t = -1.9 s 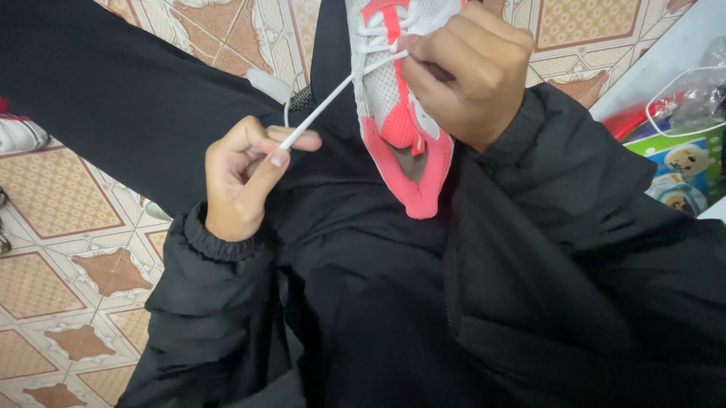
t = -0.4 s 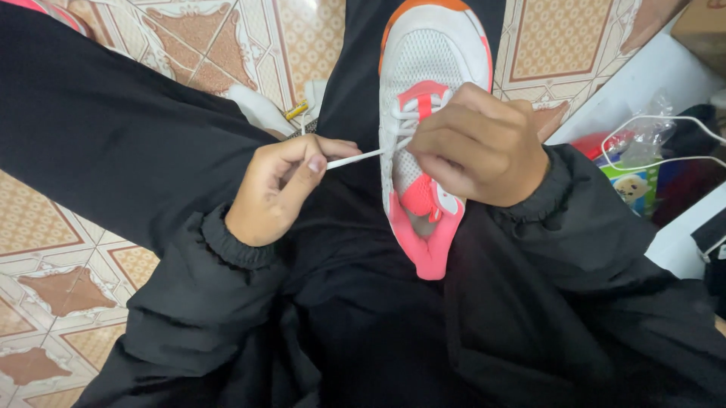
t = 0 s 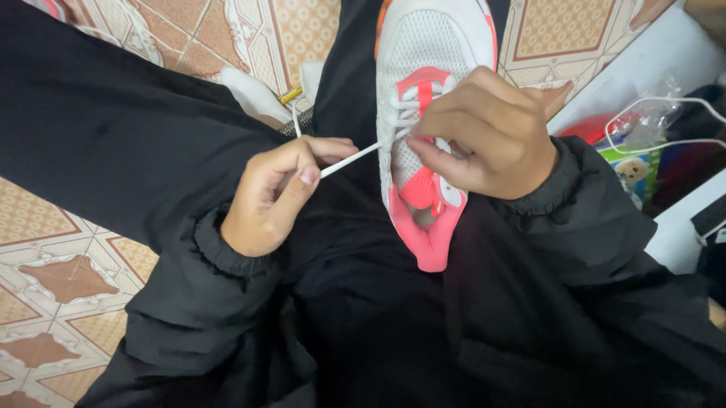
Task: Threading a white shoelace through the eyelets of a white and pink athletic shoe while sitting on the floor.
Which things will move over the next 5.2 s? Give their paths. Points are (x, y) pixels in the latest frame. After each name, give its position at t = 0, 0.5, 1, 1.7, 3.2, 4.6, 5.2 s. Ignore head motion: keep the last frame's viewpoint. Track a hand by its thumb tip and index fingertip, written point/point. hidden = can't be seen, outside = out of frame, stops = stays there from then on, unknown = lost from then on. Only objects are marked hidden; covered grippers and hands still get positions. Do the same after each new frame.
white and pink athletic shoe: (429, 125) (441, 125) (451, 127) (447, 131) (418, 138) (443, 159) (439, 141)
white shoelace: (380, 145) (404, 138) (446, 129) (447, 133) (446, 108) (458, 122) (471, 94)
left hand: (318, 172)/(313, 189) (379, 167)/(388, 156) (414, 165)/(413, 175) (403, 176)/(407, 193) (388, 209)/(374, 197) (404, 218)/(383, 212) (391, 198)/(379, 191)
right hand: (417, 128)/(420, 128) (476, 134)/(485, 135) (497, 141)/(502, 151) (510, 146)/(517, 163) outside (517, 82)/(489, 84) outside

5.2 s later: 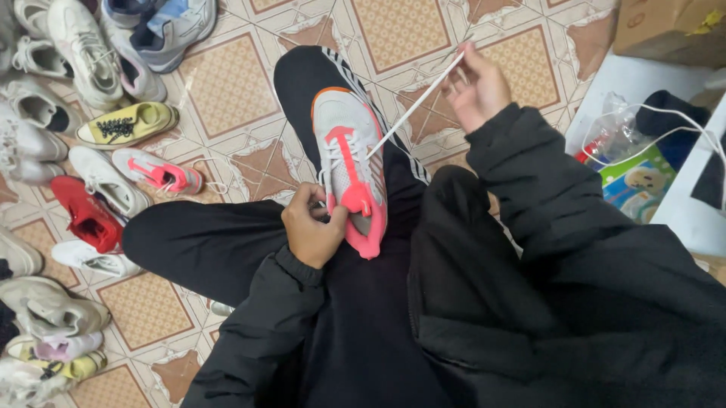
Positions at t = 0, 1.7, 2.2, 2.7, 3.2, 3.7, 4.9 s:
white shoelace: (380, 145) hidden hidden (372, 158) (358, 154) (354, 157) (355, 162)
left hand: (337, 206)/(326, 202) (362, 205)/(337, 181) (349, 194)/(345, 198) (348, 207)/(340, 203) (353, 201)/(344, 196) stops

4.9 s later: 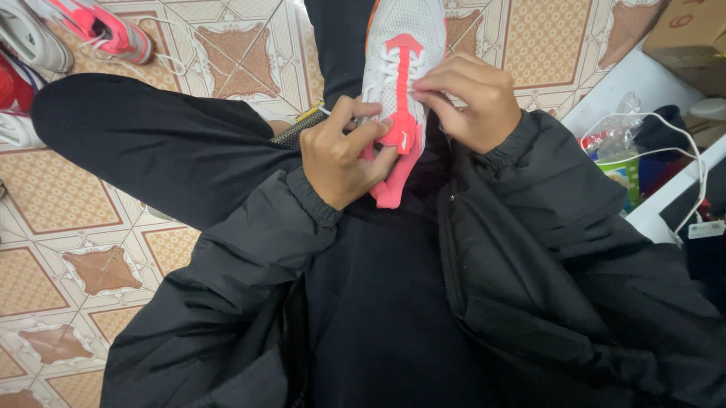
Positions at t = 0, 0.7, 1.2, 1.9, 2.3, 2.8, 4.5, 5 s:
white shoelace: (406, 88) (401, 93) (399, 89) (381, 93) (380, 93) (380, 89) (331, 103) (329, 105)
left hand: (390, 137)/(385, 129) (379, 95)/(383, 87) (370, 93)/(374, 86) (319, 90)/(326, 78) (314, 90)/(317, 83) (295, 93)/(298, 83) unknown
right hand: (422, 96)/(416, 87) (415, 104)/(409, 99) (413, 100)/(407, 93) (428, 101)/(428, 105) (434, 89)/(430, 107) (447, 100)/(450, 103) (414, 107)/(420, 97) (411, 104)/(412, 92)

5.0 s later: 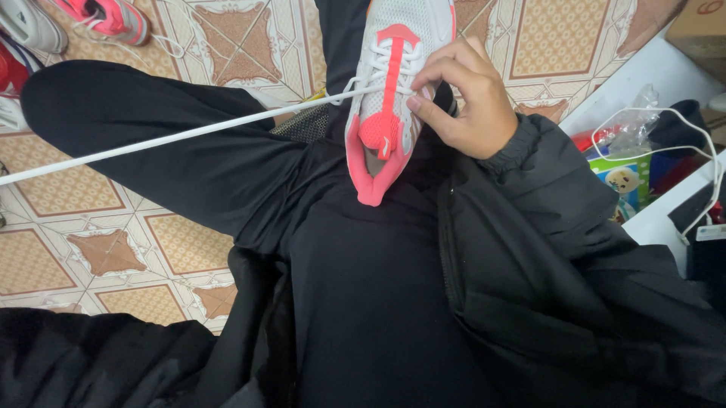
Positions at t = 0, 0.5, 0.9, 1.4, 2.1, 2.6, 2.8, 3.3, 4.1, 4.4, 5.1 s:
white and pink athletic shoe: (392, 83) (393, 81) (396, 77) (397, 79) (396, 79) (396, 73) (396, 78) (395, 81) (390, 76) (373, 126) (341, 197)
white shoelace: (329, 100) (326, 102) (342, 88) (375, 76) (338, 89) (301, 112) (287, 127) (244, 164) (160, 235) outside (277, 233)
right hand: (415, 99)/(416, 87) (403, 118)/(417, 79) (392, 143)/(417, 65) (395, 145)/(420, 67) (397, 145)/(418, 70) (397, 143)/(418, 70) (399, 140)/(415, 70) (400, 145)/(414, 75) (324, 165)/(290, 136) (260, 303)/(257, 303) (306, 141)/(345, 201)

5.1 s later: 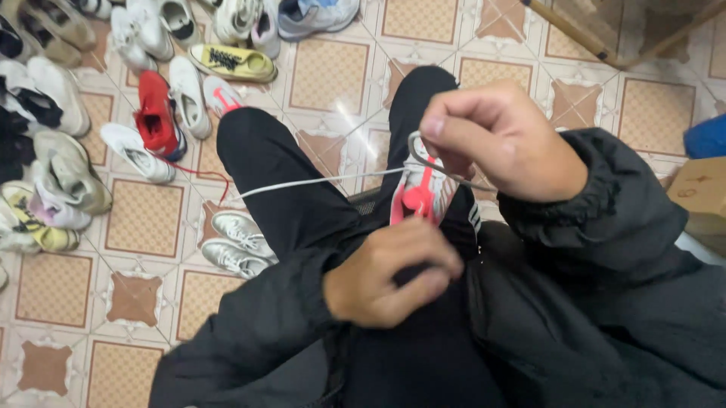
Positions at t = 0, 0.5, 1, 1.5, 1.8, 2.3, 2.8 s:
white shoelace: (403, 169) (404, 159) (392, 117) (394, 136) (383, 138) (379, 155) (345, 187)
left hand: (436, 270)/(444, 270) (426, 182)/(433, 136) (377, 133)/(382, 83) (374, 135)/(386, 127) (363, 128)/(383, 125) (341, 140)/(348, 132) (262, 178)/(271, 159)
right hand: (433, 123)/(439, 155) (428, 115)/(434, 150) (426, 102)/(434, 131) (414, 124)/(426, 154) (396, 137)/(402, 163) (398, 156)/(405, 182) (399, 191)/(411, 218)

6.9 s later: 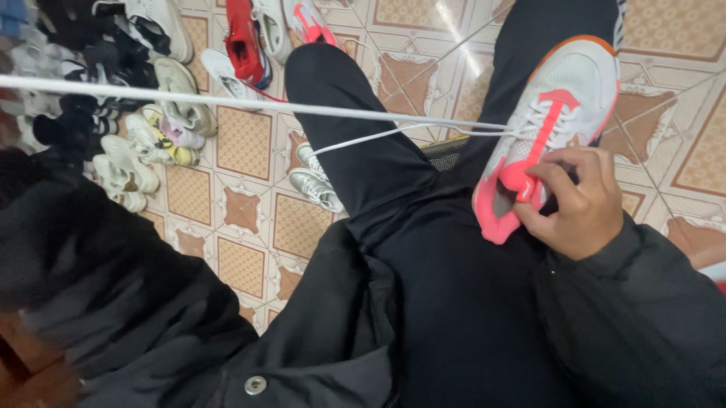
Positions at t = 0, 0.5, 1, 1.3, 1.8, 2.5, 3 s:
white and pink athletic shoe: (544, 134) (541, 138) (551, 132) (556, 124) (549, 126) (550, 128) (556, 128)
white shoelace: hidden hidden (433, 122) (539, 117) (539, 111) (539, 113) (547, 111)

